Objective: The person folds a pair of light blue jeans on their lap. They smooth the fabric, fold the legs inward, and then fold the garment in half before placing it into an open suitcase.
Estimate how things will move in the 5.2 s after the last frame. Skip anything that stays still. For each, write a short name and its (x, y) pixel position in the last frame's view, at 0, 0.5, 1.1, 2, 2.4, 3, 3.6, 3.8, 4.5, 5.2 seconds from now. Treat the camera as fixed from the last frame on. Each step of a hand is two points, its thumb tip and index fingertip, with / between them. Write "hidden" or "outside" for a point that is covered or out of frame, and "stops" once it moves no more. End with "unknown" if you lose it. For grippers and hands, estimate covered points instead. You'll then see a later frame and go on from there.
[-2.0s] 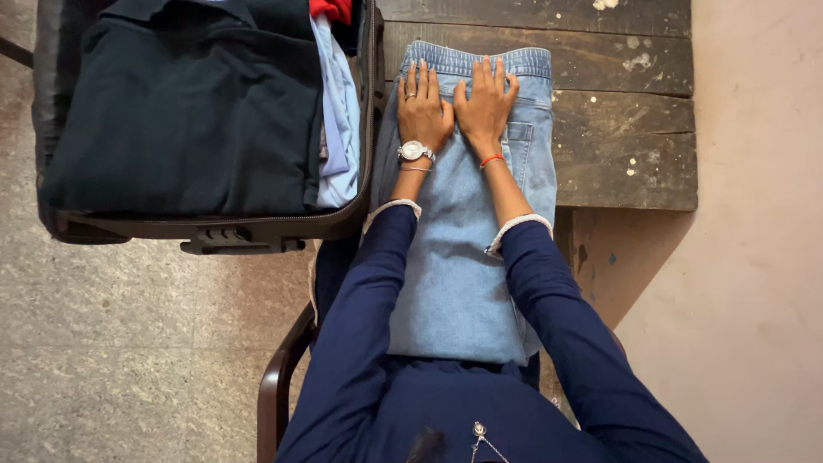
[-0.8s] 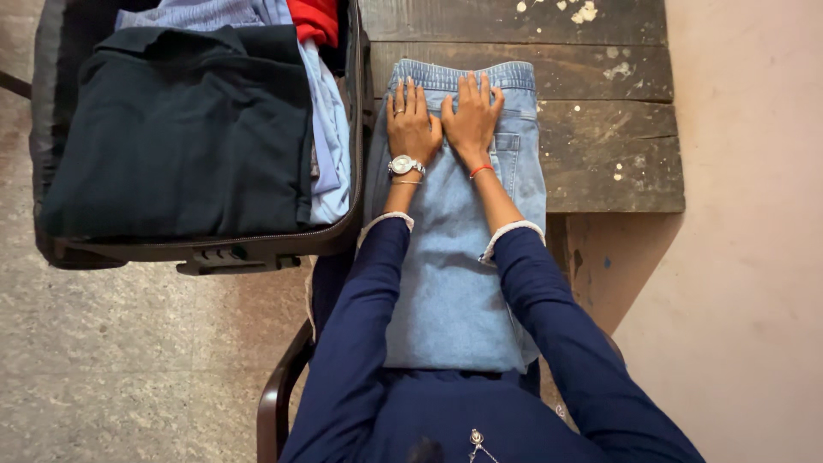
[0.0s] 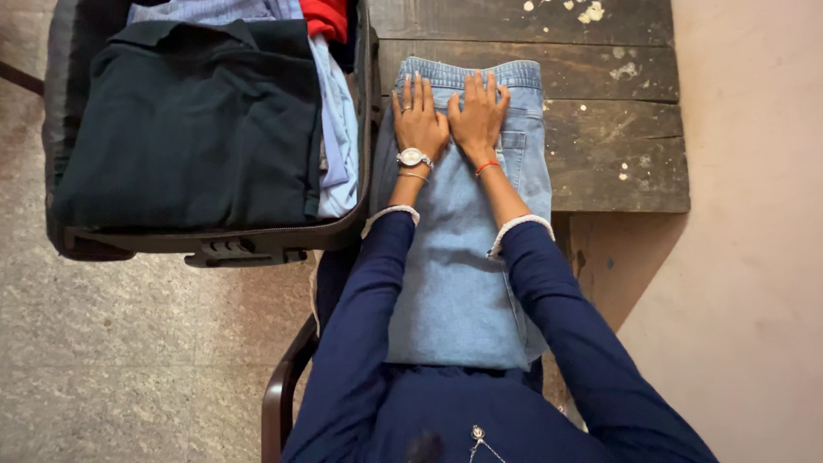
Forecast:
left hand: (440, 112)/(423, 81) (438, 110)/(423, 77) (441, 103)/(426, 69) (442, 91)/(425, 57) (443, 86)/(426, 51) (443, 82)/(427, 47) (443, 74)/(427, 40) (442, 70)/(425, 37) (441, 64)/(425, 31) (446, 78)/(430, 52)
right hand: (454, 96)/(470, 76) (451, 96)/(468, 70) (453, 88)/(471, 66) (451, 77)/(469, 54) (452, 71)/(471, 49) (452, 67)/(472, 46) (453, 58)/(471, 39) (451, 55)/(469, 36) (451, 48)/(468, 31) (459, 45)/(468, 36)

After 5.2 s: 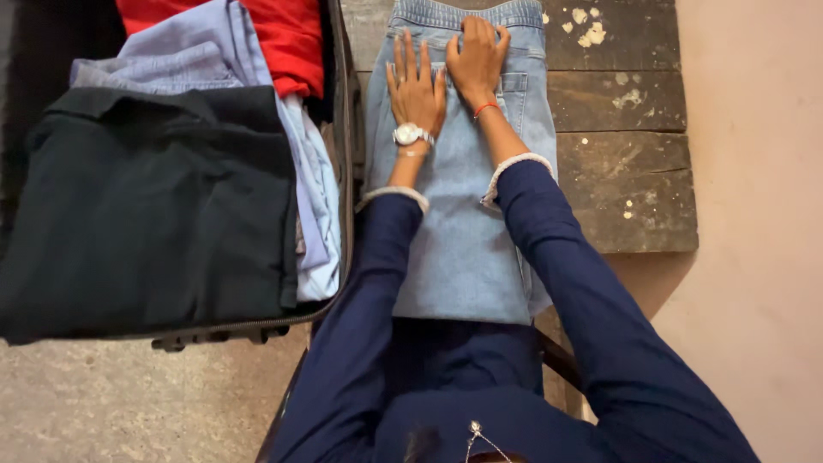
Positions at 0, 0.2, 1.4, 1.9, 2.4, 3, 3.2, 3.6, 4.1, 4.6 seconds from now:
light blue jeans: (460, 162) (455, 175) (442, 297) (471, 264) (477, 273) (463, 320) (463, 320) (462, 293) (456, 291) (455, 298)
left hand: (441, 72)/(422, 44) (440, 153)/(421, 121) (469, 275)/(464, 258) (417, 343)/(415, 304) (390, 338)/(398, 309) (388, 449)/(387, 414) (402, 370)/(410, 348) (417, 249)/(411, 238) (407, 242)/(390, 235) (405, 250)/(380, 240)
right hand: (454, 36)/(463, 26) (450, 41)/(460, 31) (432, 360)/(435, 324) (457, 353)/(469, 316) (493, 349)/(490, 330) (489, 452)/(482, 411) (499, 316)/(520, 286) (491, 285)/(522, 269) (507, 252)/(512, 257) (486, 247)/(503, 235)

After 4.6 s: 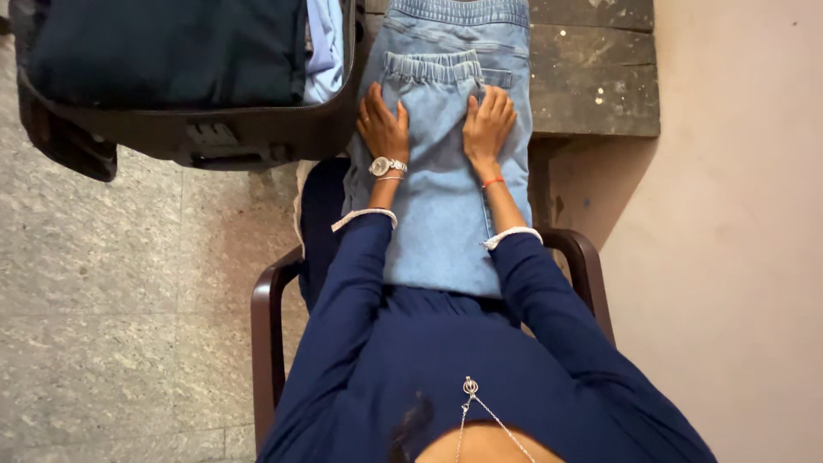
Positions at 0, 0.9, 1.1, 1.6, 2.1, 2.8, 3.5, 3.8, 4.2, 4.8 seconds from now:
light blue jeans: (441, 145) (442, 157) (447, 148) (451, 157) (460, 190) (454, 146) (454, 144) (445, 150) stops
left hand: (398, 101)/(376, 84) (395, 134)/(372, 117) (392, 168)/(374, 155) (392, 219)/(379, 202) (403, 343)/(389, 341) (458, 122)/(443, 80) (453, 148)/(443, 113) (447, 156)/(441, 122) stops
right hand: (471, 98)/(487, 89) (478, 141)/(492, 128) (484, 169)/(501, 156) (513, 223)/(514, 218) (536, 259)/(565, 242) (480, 127)/(515, 104) (474, 140)/(507, 116) stops

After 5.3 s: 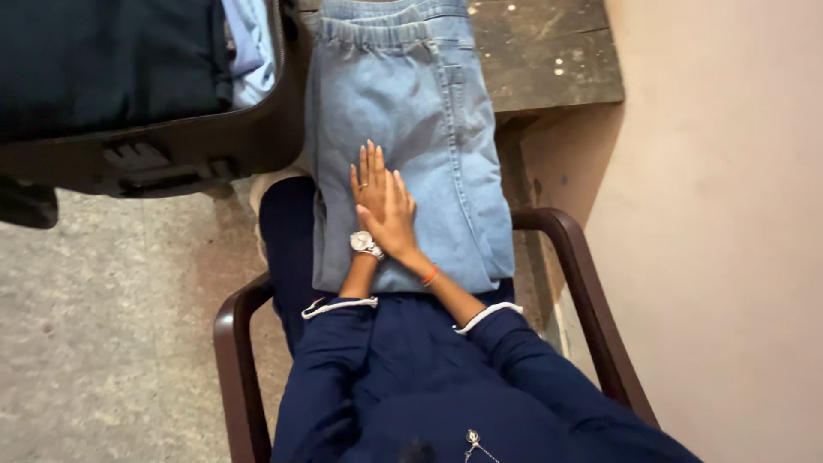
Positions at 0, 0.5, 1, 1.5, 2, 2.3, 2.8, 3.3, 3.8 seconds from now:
light blue jeans: (405, 147) (405, 147) (405, 147) (405, 147) (405, 147) (391, 142) (391, 137) (391, 147) (378, 168)
left hand: (397, 179)/(378, 150) (402, 203)/(406, 171) (399, 204)/(402, 172) (399, 204)/(376, 172) (379, 195)/(334, 168) (319, 180)/(281, 183) (337, 169)/(300, 171) (331, 171)/(306, 176) (298, 167)/(279, 168)
right hand: (359, 210)/(387, 174) (382, 230)/(379, 205) (379, 232)/(378, 214) (383, 210)/(385, 178) (384, 203)/(398, 168) (435, 159)/(481, 124) (434, 151)/(477, 127) (437, 164)/(472, 131) (446, 173)/(467, 141)

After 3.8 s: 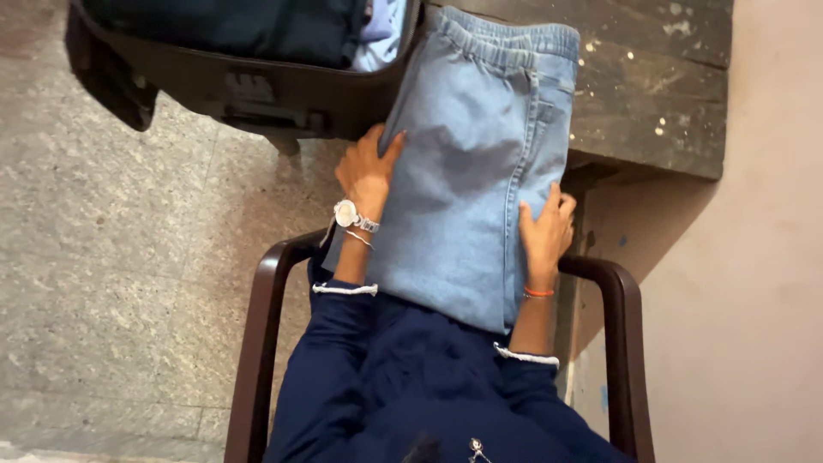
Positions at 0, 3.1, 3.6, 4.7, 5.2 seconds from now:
light blue jeans: (465, 170) (505, 132) stops
left hand: (402, 134)/(381, 129) (513, 8)/outside (514, 10)/outside (516, 4)/outside outside
right hand: (523, 203)/(556, 183) (521, 8)/(541, 1) stops

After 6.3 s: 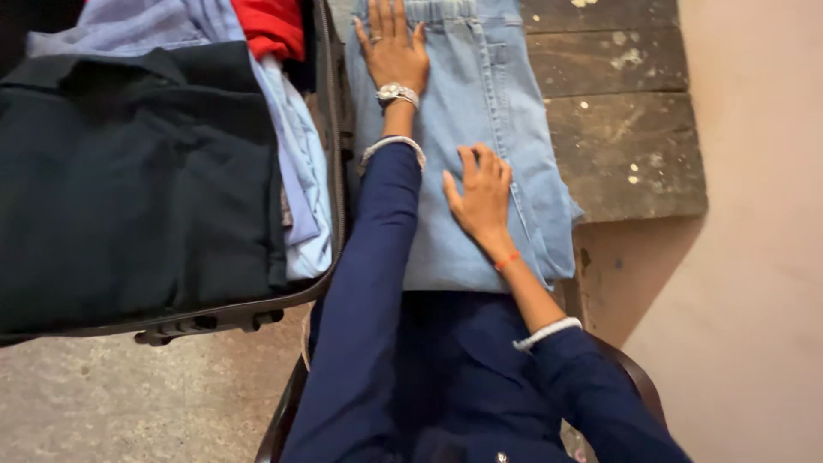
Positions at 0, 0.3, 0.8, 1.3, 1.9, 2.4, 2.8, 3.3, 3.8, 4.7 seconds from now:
left hand: (422, 24)/outside (423, 31)/(403, 21) (427, 86)/(399, 64) (436, 172)/(418, 146) (448, 200)/(435, 176) (437, 198)/(423, 170) (436, 197)/(422, 171) (436, 196)/(421, 170) (435, 193)/(413, 175) (429, 184)/(419, 163)
right hand: (446, 177)/(462, 149) (447, 174)/(464, 147) (447, 184)/(466, 157) (449, 194)/(471, 161) (448, 201)/(480, 159) (450, 200)/(470, 165) (450, 200)/(470, 166) (450, 199)/(470, 165) (456, 204)/(473, 183) (464, 270)/(474, 238)

